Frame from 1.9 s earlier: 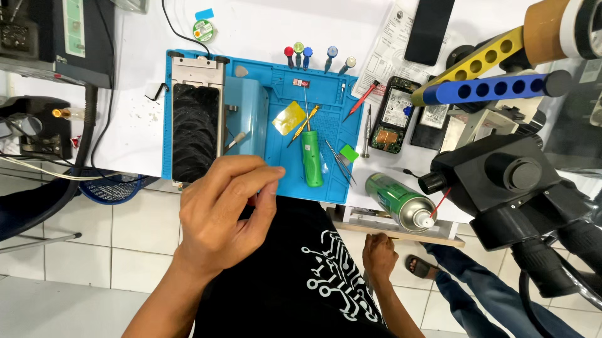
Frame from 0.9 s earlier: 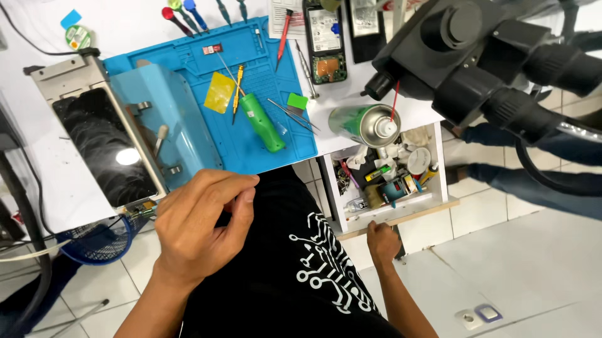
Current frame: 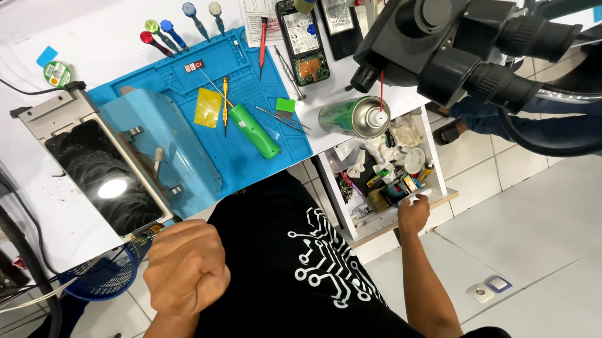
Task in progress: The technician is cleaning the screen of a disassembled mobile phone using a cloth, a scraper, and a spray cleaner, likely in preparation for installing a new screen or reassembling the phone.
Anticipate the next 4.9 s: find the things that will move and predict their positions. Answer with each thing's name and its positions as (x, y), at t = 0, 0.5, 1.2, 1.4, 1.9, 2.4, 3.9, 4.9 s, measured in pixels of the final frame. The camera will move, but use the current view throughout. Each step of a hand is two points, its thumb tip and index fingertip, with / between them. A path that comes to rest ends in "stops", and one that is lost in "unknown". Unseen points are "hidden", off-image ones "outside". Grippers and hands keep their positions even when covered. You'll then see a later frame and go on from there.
white drawer with wooden front: (384, 178) (384, 178) (384, 178) (384, 178) (384, 178) (384, 178) (386, 179) (372, 151)
large off-white cotton pad: (406, 132) (406, 132) (406, 132) (406, 132) (406, 132) (404, 133) (399, 219) (359, 166)
left hand: (214, 238)/(208, 273) (215, 239)/(220, 272) (257, 254)/(258, 287) (246, 259)/(249, 289) (235, 254)/(246, 285) (242, 252)/(254, 278) (207, 250)/(225, 271) (127, 280)/(176, 290)
right hand: (408, 200)/(417, 198) (376, 195)/(376, 187) (382, 206)/(377, 205) (384, 192)/(385, 183) (354, 134)/(369, 127) (393, 143)/(410, 139) (404, 228)/(402, 223) (368, 165)/(371, 167)

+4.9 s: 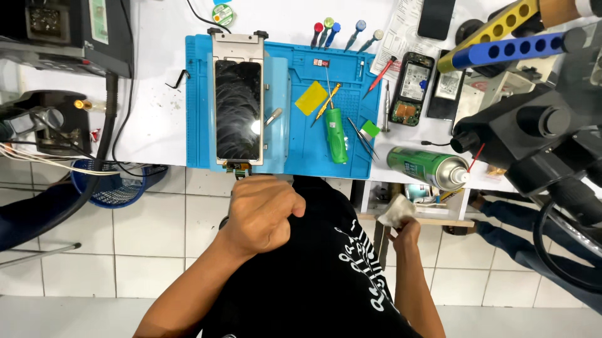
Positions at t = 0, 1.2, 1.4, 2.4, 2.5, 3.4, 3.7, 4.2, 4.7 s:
large off-white cotton pad: (396, 211) (427, 202) (409, 202) (361, 177) (352, 172) (314, 135) (311, 124) (312, 115) (306, 101)
left hand: (277, 191)/(299, 218) (323, 185)/(338, 209) (319, 183)/(335, 205) (352, 184)/(355, 155) (361, 189)/(353, 137) (323, 137)/(297, 95) (312, 123)/(287, 84) (302, 110)/(275, 85) (300, 103)/(267, 75)
right hand: (404, 215)/(404, 217) (442, 199)/(445, 189) (415, 203)/(413, 196) (371, 198)/(369, 176) (355, 197)/(360, 164) (351, 147)/(350, 136) (353, 135)/(351, 126) (364, 110)/(361, 103) (350, 116)/(348, 100)

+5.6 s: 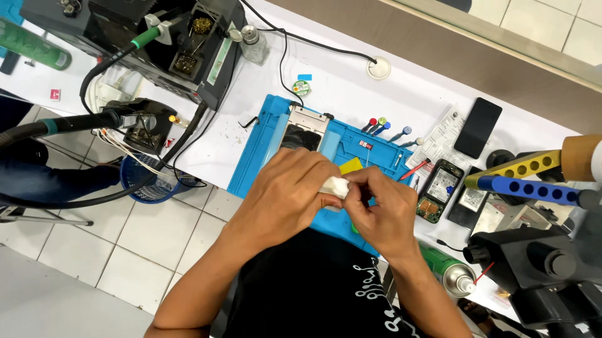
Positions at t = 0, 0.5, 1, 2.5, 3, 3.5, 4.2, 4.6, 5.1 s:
green spray can with red straw: (446, 269) (446, 269) (446, 269) (437, 256) (441, 282) (346, 229) (325, 234) (327, 234) (340, 240)
large off-white cotton pad: (330, 187) (326, 185) (298, 163) (239, 77) stops
small white cotton wad: hidden (358, 172) (385, 149) (329, 178) (297, 171) (285, 176) (279, 165) (281, 165) (293, 169)
left hand: (350, 198)/(333, 181) (341, 197)/(324, 174) (304, 172)/(284, 145) (331, 182)/(339, 177) (301, 177)/(307, 160) (288, 184)/(292, 164) (284, 174)/(282, 153) (287, 175)/(286, 153) (299, 180)/(298, 157)
right hand: (355, 182)/(349, 184) (358, 181)/(357, 162) (382, 153)/(385, 135) (416, 254)/(456, 277) (417, 270)/(472, 280) (332, 243)/(351, 196) (307, 222)/(318, 178) (305, 226)/(318, 182) (321, 232)/(334, 188)

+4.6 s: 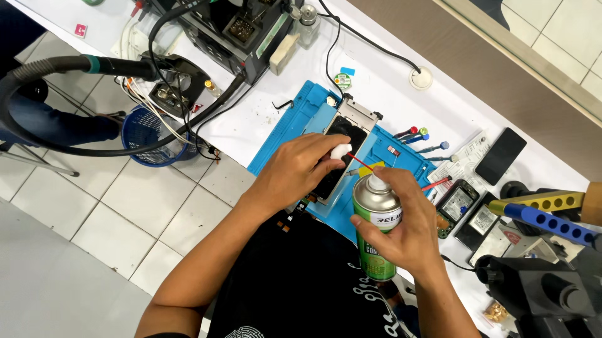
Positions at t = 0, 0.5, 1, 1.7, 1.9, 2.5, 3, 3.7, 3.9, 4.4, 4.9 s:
green spray can with red straw: (377, 228) (386, 237) (507, 193) (450, 92) (444, 95) (442, 103) stops
small white cotton wad: (340, 151) (350, 158) (327, 160) (324, 158) (326, 156) (336, 153) (344, 139) (318, 174) (340, 141) (315, 181) (344, 147)
left hand: (344, 162)/(349, 140) (354, 169)/(359, 147) (332, 169)/(339, 154) (326, 165)/(323, 158) (327, 162)/(323, 156) (335, 157)/(335, 151) (309, 152)/(304, 148) (271, 162)/(271, 156) (274, 165)/(272, 158) stops
right hand: (352, 217)/(375, 175) (365, 226)/(390, 184) (519, 195)/outside (441, 84)/(496, 56) (434, 87)/(484, 63) (447, 110)/(467, 100) (343, 138)/(341, 134) (327, 165)/(323, 166) (340, 145)/(335, 145) (325, 173)/(321, 174) (345, 152)/(340, 152)

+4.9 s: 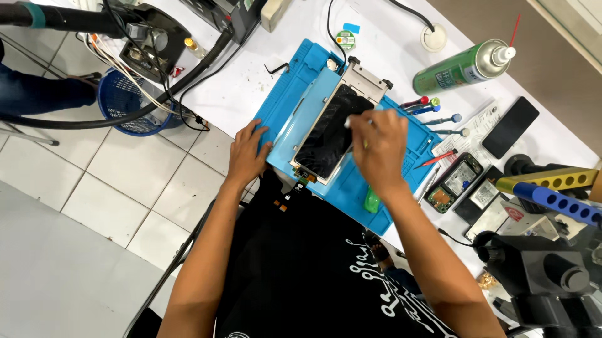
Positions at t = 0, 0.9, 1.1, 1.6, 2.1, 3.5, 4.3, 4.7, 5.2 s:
small white cotton wad: (349, 122) (348, 130) (333, 157) (333, 124) (310, 146) (325, 106) (333, 107) (332, 115) (339, 90)
right hand: (350, 128)/(345, 128) (350, 133)/(345, 136) (340, 154)/(335, 158) (338, 126)/(334, 127) (319, 140)/(315, 140) (326, 114)/(324, 115) (338, 105)/(336, 106) (337, 110)/(335, 109) (343, 90)/(341, 91)

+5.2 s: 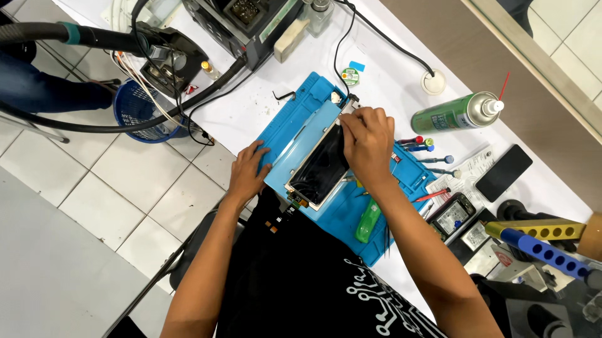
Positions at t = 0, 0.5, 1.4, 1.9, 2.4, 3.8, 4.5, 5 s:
small white cotton wad: (339, 121) (342, 124) (347, 131) (303, 173) (296, 185) (299, 198) (289, 191) (296, 194)
right hand: (343, 122)/(341, 123) (347, 124)/(344, 126) (346, 139)/(344, 139) (311, 168)/(307, 170) (296, 178)/(293, 183) (301, 189)/(300, 196) (291, 185)/(294, 190) (294, 188)/(296, 192)

